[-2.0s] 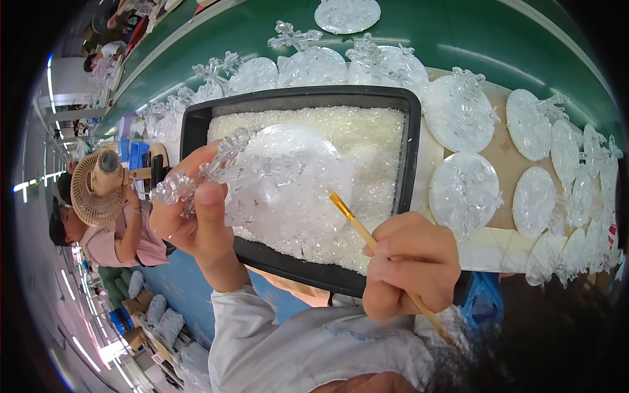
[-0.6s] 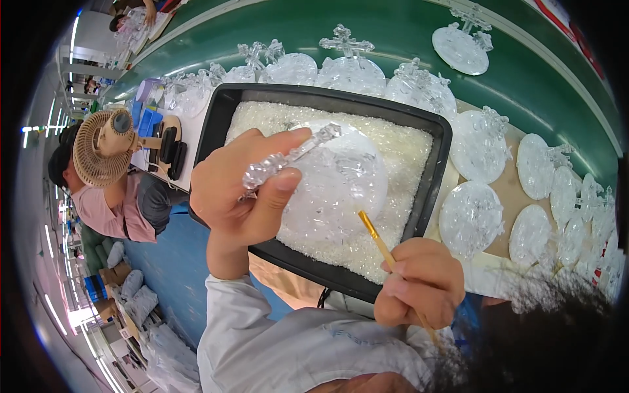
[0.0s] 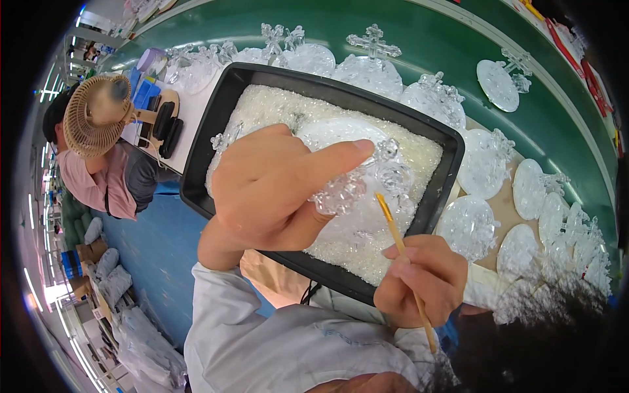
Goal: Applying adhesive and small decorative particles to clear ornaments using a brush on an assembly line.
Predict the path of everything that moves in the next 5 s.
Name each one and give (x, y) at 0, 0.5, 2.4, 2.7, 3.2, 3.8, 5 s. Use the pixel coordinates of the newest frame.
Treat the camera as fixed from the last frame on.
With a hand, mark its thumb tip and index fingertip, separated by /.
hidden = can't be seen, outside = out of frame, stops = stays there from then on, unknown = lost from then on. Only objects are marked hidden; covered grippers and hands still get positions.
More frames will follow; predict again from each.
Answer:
small wooden-handled brush: (407, 267) (414, 266) (367, 287) (384, 275) (376, 277) (366, 275) hidden
clear cross ornament on round base: (352, 182) (362, 181) (351, 180) (369, 175) (368, 174) (387, 186) (501, 74)
clear cross ornament on round base: (499, 84) (499, 84) (499, 84) (499, 84) (499, 84) (499, 84) (582, 183)
left hand: (339, 185)/(344, 142) (330, 185)/(356, 145) (321, 129)/(326, 96) (331, 148)/(324, 110) (341, 174)/(352, 142) (332, 186)/(336, 154) (482, 53)/(486, 37)
right hand: (398, 259)/(399, 262) (405, 252)/(407, 257) (359, 285)/(369, 291) (355, 286)/(379, 289) (351, 268)/(369, 270) (341, 268)/(354, 265) (597, 180)/(598, 168)

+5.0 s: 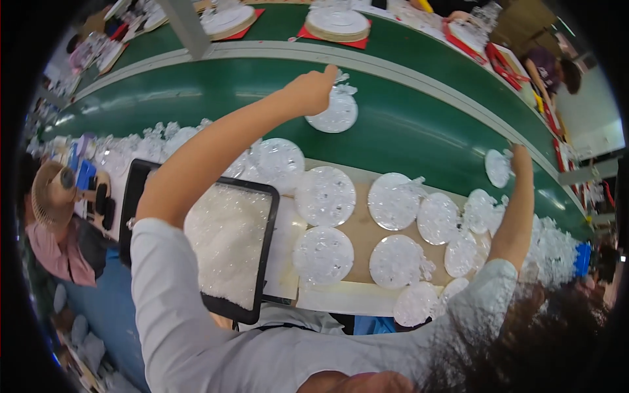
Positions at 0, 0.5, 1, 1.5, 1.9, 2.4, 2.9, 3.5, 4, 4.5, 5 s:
small wooden-handled brush: hidden (540, 84) (214, 238) (209, 200) (193, 194) (162, 188) (185, 311) (176, 290) (173, 266) (169, 253) (169, 253)
clear cross ornament on round base: (332, 110) (301, 194) stops
clear cross ornament on round base: hidden (156, 232) (168, 214) (143, 203) (145, 206) (129, 229) (131, 238) (139, 239) (141, 232) (156, 222) (152, 223)
clear cross ornament on round base: (498, 167) (474, 66) (222, 244) (238, 238) stops
left hand: (328, 91)/(334, 72) (133, 201)/(119, 175) (149, 202)/(147, 193) (138, 229)/(128, 230) (128, 230)/(119, 232) (107, 229)/(99, 225) (109, 243)/(94, 246) (111, 251)/(94, 251) (121, 213)/(106, 208) (136, 215)/(122, 202) (134, 220)/(117, 208)
right hand: (515, 158)/(515, 145) (533, 83)/(533, 74) (218, 237)/(218, 228) (163, 173)/(155, 162) (152, 179)/(143, 163) (125, 121)/(131, 126) (184, 312)/(189, 306) (177, 280)/(163, 279) (177, 270)/(165, 266) (173, 259)/(163, 252) (174, 259)/(161, 249)

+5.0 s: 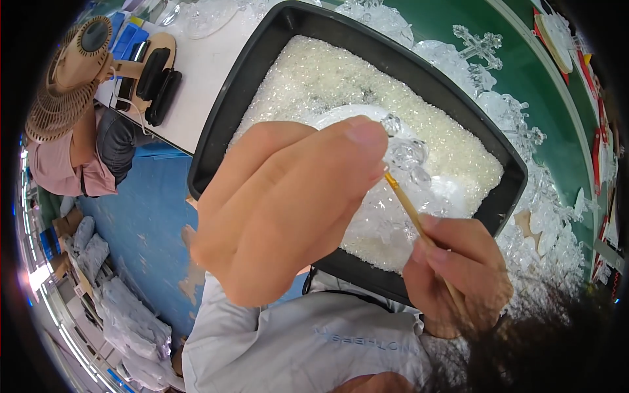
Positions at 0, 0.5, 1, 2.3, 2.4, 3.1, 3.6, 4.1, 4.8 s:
small wooden-handled brush: (429, 244) (431, 248) (429, 244) (424, 248) (435, 257) (432, 258) (424, 264) (490, 254) (451, 318)
clear cross ornament on round base: (383, 162) (396, 177) (394, 185) (386, 192) (388, 191) (385, 186) (388, 182) (386, 149) (380, 152)
left hand: (352, 147)/(348, 98) (356, 152)/(359, 98) (350, 148)/(357, 118) (348, 151)/(347, 121) (348, 151)/(348, 123) (347, 142)/(347, 128) (342, 156)/(356, 139) (348, 164)/(362, 153) (361, 178)/(358, 170)
right hand: (412, 247)/(433, 243) (412, 246)/(429, 243) (416, 233)/(432, 238) (415, 237)/(426, 241) (419, 244)/(435, 249) (420, 259)/(435, 267) (412, 268)/(422, 270) (451, 273)/(458, 271) (428, 288)/(454, 283)

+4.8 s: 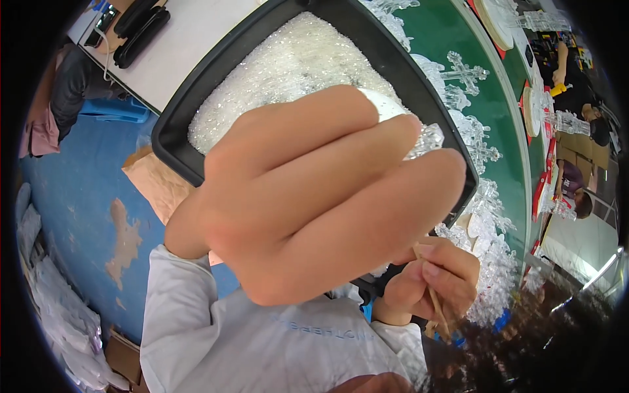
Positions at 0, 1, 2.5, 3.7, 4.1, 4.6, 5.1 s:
small wooden-handled brush: (432, 293) (406, 260) (409, 254) (380, 274) (384, 264) (431, 275) (402, 271)
clear cross ornament on round base: (413, 133) (397, 143) (403, 186) (370, 190) (365, 193) (358, 190) (366, 204)
left hand: (371, 154)/(411, 140) (351, 168)/(388, 166) (375, 136)/(410, 122) (389, 124)/(418, 103) (400, 119)/(423, 104) (395, 107)/(414, 80) (398, 145)/(418, 90)
right hand: (408, 267)/(432, 262) (387, 256)/(409, 256) (399, 254)/(410, 257) (372, 278)/(388, 281) (366, 257)/(376, 264) (425, 287)/(445, 280) (388, 275)/(407, 278)

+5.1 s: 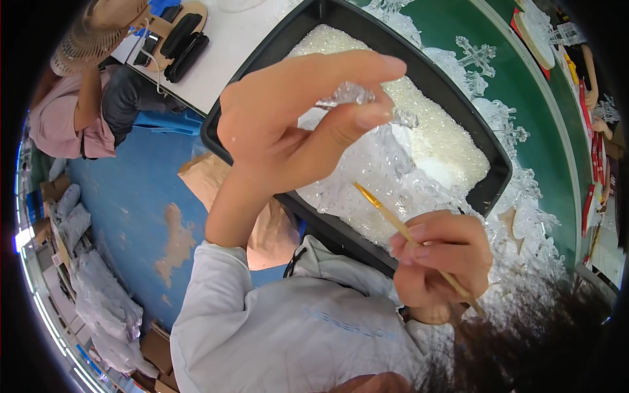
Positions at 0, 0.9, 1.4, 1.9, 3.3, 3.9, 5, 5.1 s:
small wooden-handled brush: (416, 246) (375, 235) (377, 234) (378, 238) (391, 246) (452, 250) (442, 255) (420, 250)
clear cross ornament on round base: (356, 159) (374, 166) (377, 166) (378, 167) (370, 163) (366, 166) (352, 173) (362, 164)
left hand: (376, 105)/(381, 56) (384, 156)/(391, 90) (380, 162)/(388, 102) (381, 158)/(393, 116) (376, 123)/(367, 51) (327, 92)/(307, 27) (368, 124)/(363, 65) (373, 123)/(375, 84)
right hand: (402, 251)/(420, 252) (370, 249)/(382, 248) (360, 257)/(380, 243) (374, 241)/(377, 242) (386, 249)/(395, 249) (455, 257)/(465, 257) (411, 265)/(446, 258) (411, 260)/(431, 257)

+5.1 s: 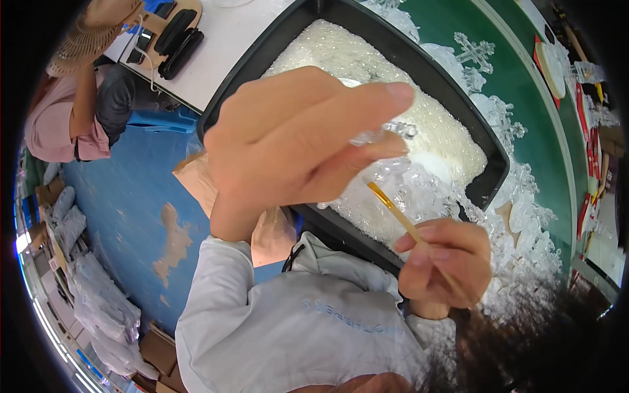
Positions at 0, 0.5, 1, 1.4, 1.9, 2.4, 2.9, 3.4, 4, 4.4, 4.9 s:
small wooden-handled brush: (421, 244) (386, 264) (379, 319) (389, 321) (471, 316) (492, 312) (438, 151) (408, 114) (414, 142) (421, 122) (407, 126)
clear cross ornament on round base: (364, 162) (337, 89) (358, 105) (369, 105) (436, 194) (544, 297) (347, 85) (325, 106) (325, 122) (323, 124) (331, 136)
left hand: (373, 121)/(376, 83) (356, 151)/(382, 127) (339, 156)/(403, 137) (339, 148)/(388, 117) (430, 139)/(456, 117) (538, 289)/(566, 288) (379, 2)/outside (363, 23)/(362, 3) (360, 21)/(350, 3) (369, 30)/(363, 10) (376, 36)/(366, 22)
right hand: (412, 254)/(432, 250) (378, 240)/(369, 242) (359, 233)/(378, 235) (363, 238)/(380, 244) (439, 329)/(464, 333) (479, 309)/(497, 321) (433, 162)/(428, 153) (405, 125)/(396, 120) (408, 120)/(396, 103) (408, 138)/(400, 129) (384, 119)/(371, 103)

